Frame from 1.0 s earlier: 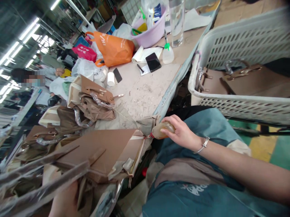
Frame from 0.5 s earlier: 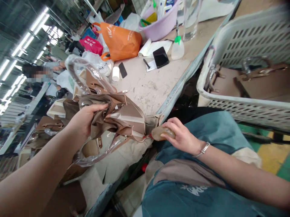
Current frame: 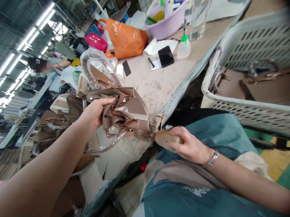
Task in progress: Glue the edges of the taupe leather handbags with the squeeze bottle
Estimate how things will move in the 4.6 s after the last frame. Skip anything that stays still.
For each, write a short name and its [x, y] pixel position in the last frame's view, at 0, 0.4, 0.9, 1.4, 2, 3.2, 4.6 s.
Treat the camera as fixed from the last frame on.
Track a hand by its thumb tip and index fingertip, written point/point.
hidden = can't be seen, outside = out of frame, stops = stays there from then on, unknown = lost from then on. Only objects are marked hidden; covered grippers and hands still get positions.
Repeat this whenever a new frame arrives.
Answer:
taupe leather handbag: [120, 116] [120, 117] [121, 116] [121, 116] [122, 115] [124, 112] [126, 110]
amber glue squeeze bottle with red nozzle: [167, 139] [165, 142] [168, 140] [169, 137] [169, 130] [169, 128] [170, 111]
right hand: [174, 145]/[167, 145] [172, 148]/[166, 150] [173, 144]/[169, 141] [173, 140]/[174, 134] [174, 134]/[173, 130] [173, 128]/[175, 122] [174, 116]/[175, 110]

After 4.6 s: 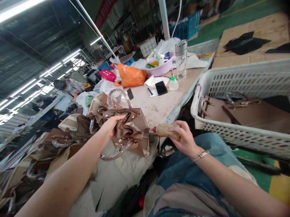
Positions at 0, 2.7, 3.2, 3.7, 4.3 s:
amber glue squeeze bottle with red nozzle: [166, 131] [165, 133] [167, 128] [166, 131] [167, 120]
right hand: [169, 135]/[169, 130] [168, 134]/[168, 128] [170, 131]/[171, 124] [167, 132]/[168, 127] [170, 121]/[174, 116]

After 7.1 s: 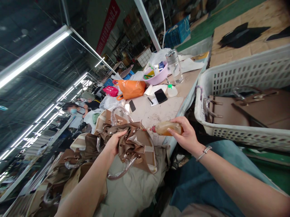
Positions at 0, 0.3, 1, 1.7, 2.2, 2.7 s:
taupe leather handbag: [135, 146] [135, 146] [134, 147] [133, 148] [130, 154] [102, 170]
amber glue squeeze bottle with red nozzle: [166, 128] [167, 134] [166, 142] [168, 143] [175, 139] [182, 128]
left hand: [128, 132]/[131, 132] [128, 132]/[130, 133] [127, 133]/[129, 134] [126, 135]/[128, 135] [120, 140]/[123, 141] [110, 183]/[110, 189]
right hand: [169, 129]/[171, 123] [168, 134]/[168, 128] [166, 140]/[166, 134] [170, 140]/[171, 134] [178, 132]/[178, 128] [187, 122]/[182, 122]

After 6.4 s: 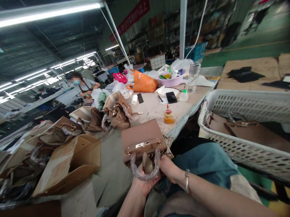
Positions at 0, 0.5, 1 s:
left hand: [146, 158]/[152, 160] [142, 160]/[146, 156] [147, 157]/[152, 154]
right hand: [150, 159]/[152, 163] [164, 164]/[161, 154] [163, 175]/[158, 168]

